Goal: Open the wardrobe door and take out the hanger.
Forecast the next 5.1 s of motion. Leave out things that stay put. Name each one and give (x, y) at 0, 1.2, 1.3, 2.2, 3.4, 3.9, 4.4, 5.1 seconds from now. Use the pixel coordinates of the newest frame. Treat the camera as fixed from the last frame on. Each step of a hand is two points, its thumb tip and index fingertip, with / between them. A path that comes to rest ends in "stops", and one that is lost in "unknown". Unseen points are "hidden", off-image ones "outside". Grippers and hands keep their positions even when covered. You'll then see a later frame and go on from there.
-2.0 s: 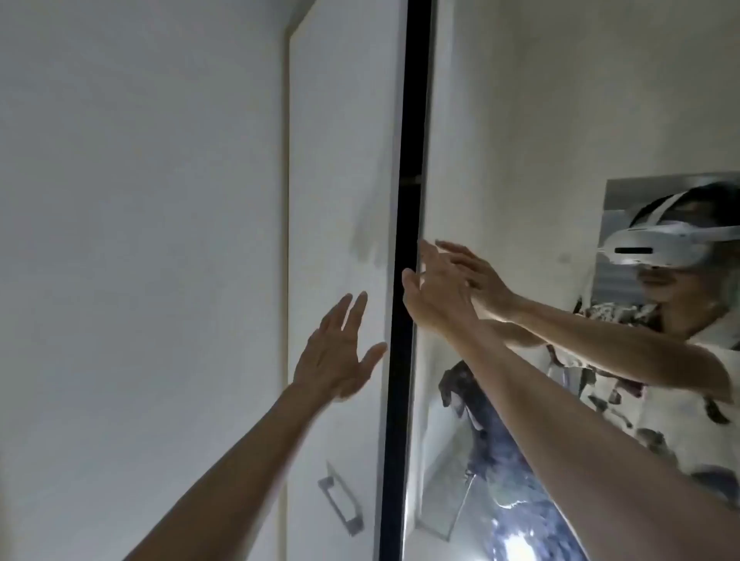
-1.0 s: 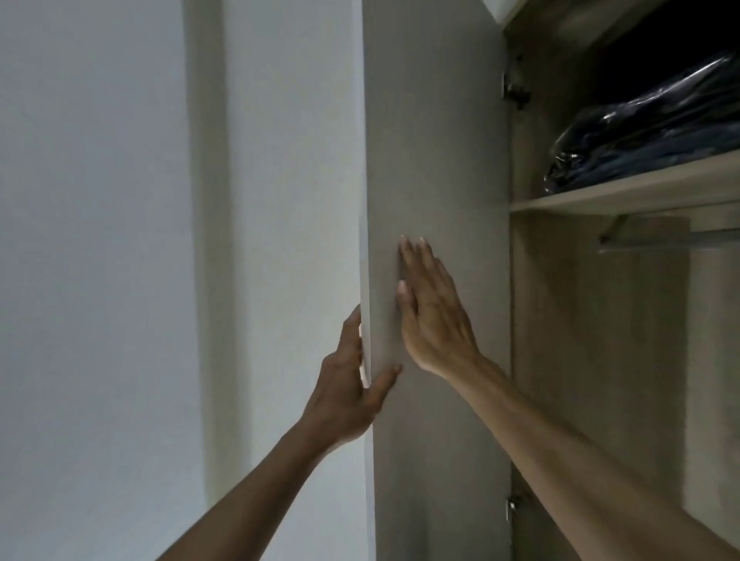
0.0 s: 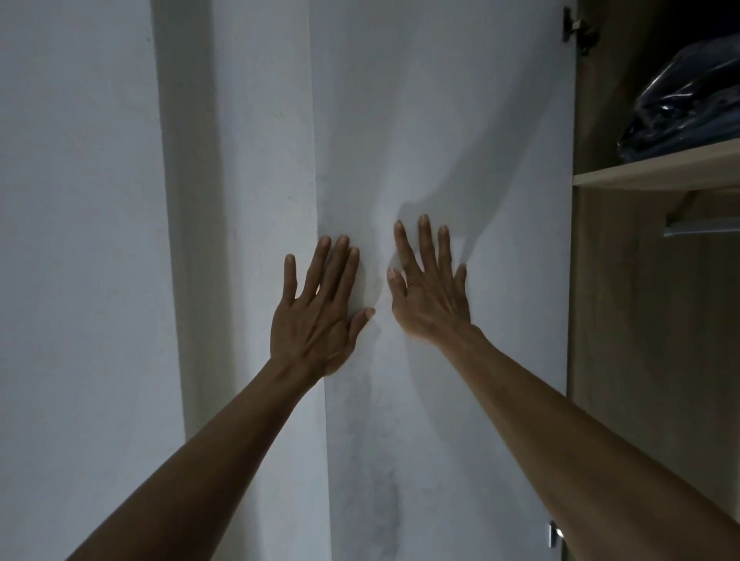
white wardrobe door: (445, 278) (474, 353) stops
left hand: (369, 305)/(347, 249) outside outside unknown
right hand: (394, 267)/(406, 222) outside outside unknown

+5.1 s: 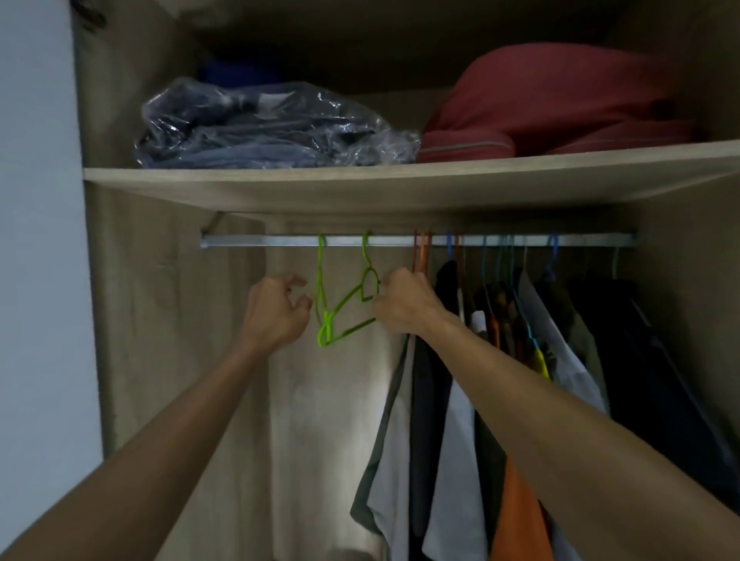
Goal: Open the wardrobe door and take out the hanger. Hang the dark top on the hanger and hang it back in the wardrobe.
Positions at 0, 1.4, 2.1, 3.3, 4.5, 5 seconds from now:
green plastic hanger: (364, 295) (360, 287) (365, 294) (357, 358) hidden hidden
left hand: (312, 297)/(305, 287) (345, 239)/(335, 235) (344, 240)/(333, 235) (344, 242)/(334, 216) unknown
right hand: (383, 302)/(387, 308) (362, 252)/(375, 247) (369, 267)/(383, 252) (354, 335)/(365, 316) unknown

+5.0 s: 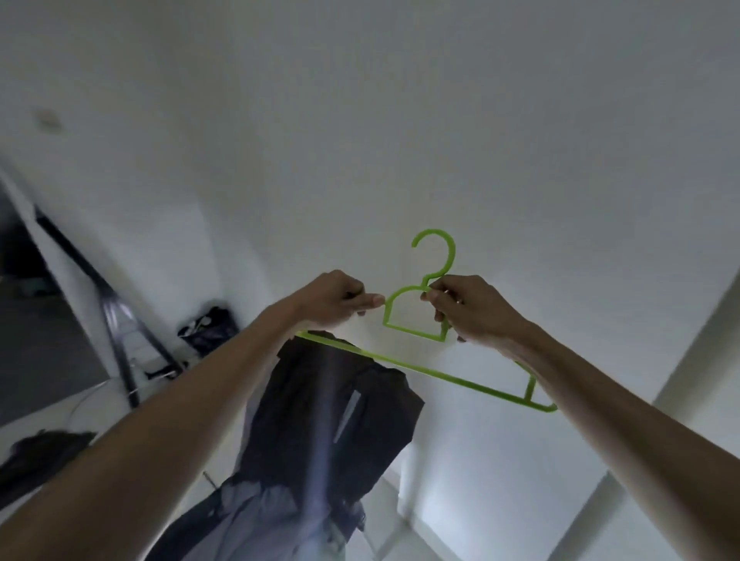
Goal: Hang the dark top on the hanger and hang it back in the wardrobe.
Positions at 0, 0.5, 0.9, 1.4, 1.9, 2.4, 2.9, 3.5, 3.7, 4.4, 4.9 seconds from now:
green plastic hanger: (416, 333) (311, 342) (292, 345) (320, 349) (324, 348) (305, 357) (182, 394) outside outside outside (19, 366)
dark brown long-sleeved top: (330, 416) (330, 416) (330, 416) (330, 416) (323, 417) (294, 373) (80, 352) outside outside outside (21, 433)
left hand: (384, 296)/(357, 317) (269, 309)/(242, 336) (256, 320)/(232, 343) (296, 313)/(280, 327) (320, 331)/(317, 326) (307, 277)/(317, 279) (35, 166)/(77, 164) outside outside outside outside
right hand: (434, 285)/(424, 299) (319, 290)/(315, 302) (291, 294)/(297, 292) (327, 304)/(337, 306) (339, 314)/(350, 316) (315, 315)/(338, 314) (202, 327)/(195, 329) outside outside outside (23, 270)/(25, 273)

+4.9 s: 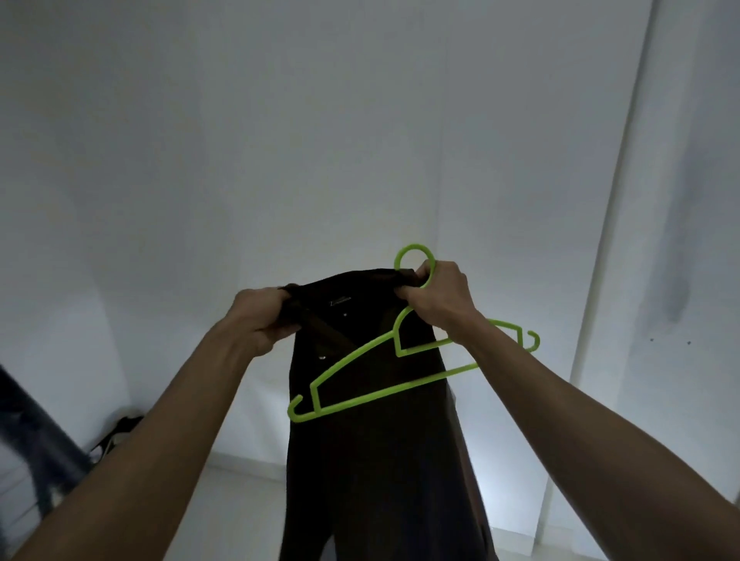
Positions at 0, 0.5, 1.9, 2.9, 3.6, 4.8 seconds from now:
green plastic hanger: (416, 347) (439, 316) (342, 270) (288, 271) (320, 301) (350, 260)
dark brown long-sleeved top: (376, 422) (308, 452) (323, 391) (306, 391) (330, 399) (356, 385)
left hand: (295, 302)/(301, 295) (295, 303)/(298, 301) (323, 247)/(325, 256) (265, 249)/(278, 251) (321, 277)/(316, 293) (273, 265)/(272, 281)
right hand: (399, 288)/(410, 287) (428, 259)/(438, 274) (367, 316)/(381, 311) (391, 277)/(390, 292) (397, 257)/(403, 272) (407, 247)/(408, 264)

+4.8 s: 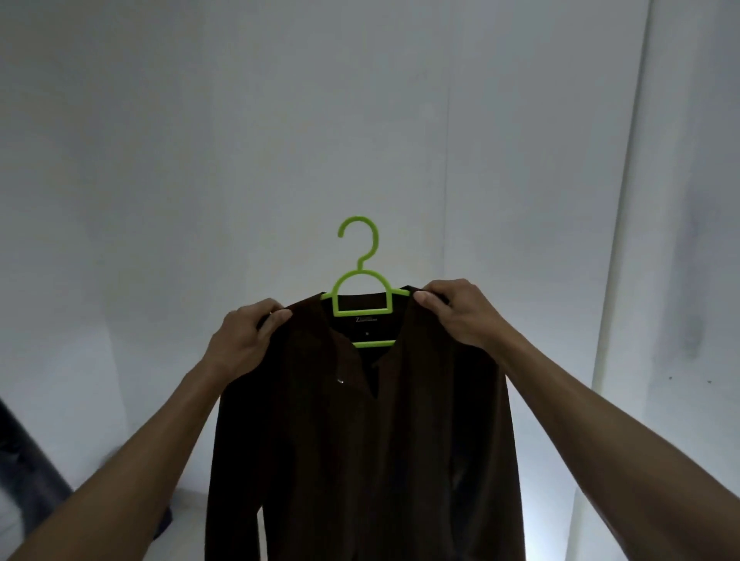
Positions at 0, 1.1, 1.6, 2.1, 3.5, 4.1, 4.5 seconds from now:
green plastic hanger: (362, 303) (391, 315) (397, 308) (396, 295) outside outside outside
dark brown long-sleeved top: (368, 434) (389, 445) (392, 441) (394, 421) outside outside outside
left hand: (285, 308)/(284, 324) (314, 307)/(314, 326) (335, 299)/(334, 315) (345, 281)/(343, 297) outside outside outside
right hand: (418, 290)/(420, 307) (398, 221)/(382, 237) (406, 213)/(390, 228) (458, 294)/(457, 302) outside outside outside

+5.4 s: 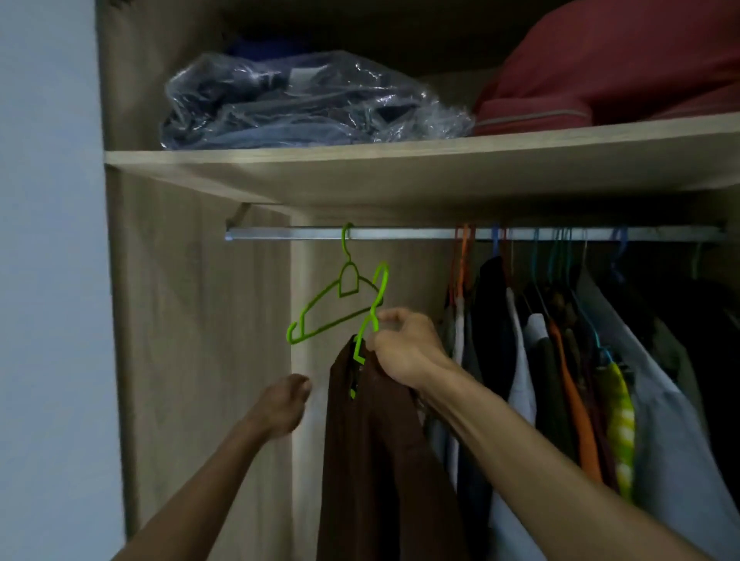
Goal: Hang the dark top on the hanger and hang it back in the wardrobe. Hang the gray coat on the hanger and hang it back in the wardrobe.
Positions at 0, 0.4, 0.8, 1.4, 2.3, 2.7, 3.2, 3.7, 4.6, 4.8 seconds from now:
green plastic hanger: (368, 335) (395, 248) (392, 249) (398, 242) (398, 242) (398, 242) hidden hidden hidden hidden
green plastic hanger: (345, 291) (345, 291) (345, 291) (345, 291) (342, 284) (301, 328) (18, 526) hidden hidden hidden
dark brown long-sleeved top: (382, 463) (379, 383) (385, 373) (396, 409) (396, 409) (396, 409) (396, 409) hidden hidden hidden
left hand: (309, 381)/(312, 390) (280, 274)/(275, 257) (327, 233)/(330, 216) (329, 229)/(332, 217) (330, 240)/(328, 221) (265, 313)/(259, 330) outside unknown
right hand: (373, 339)/(371, 320) (384, 253)/(388, 254) (369, 258)/(390, 250) (347, 259)/(366, 251) (336, 270)/(336, 282) (333, 320)/(324, 316) (51, 459)/(137, 496) unknown

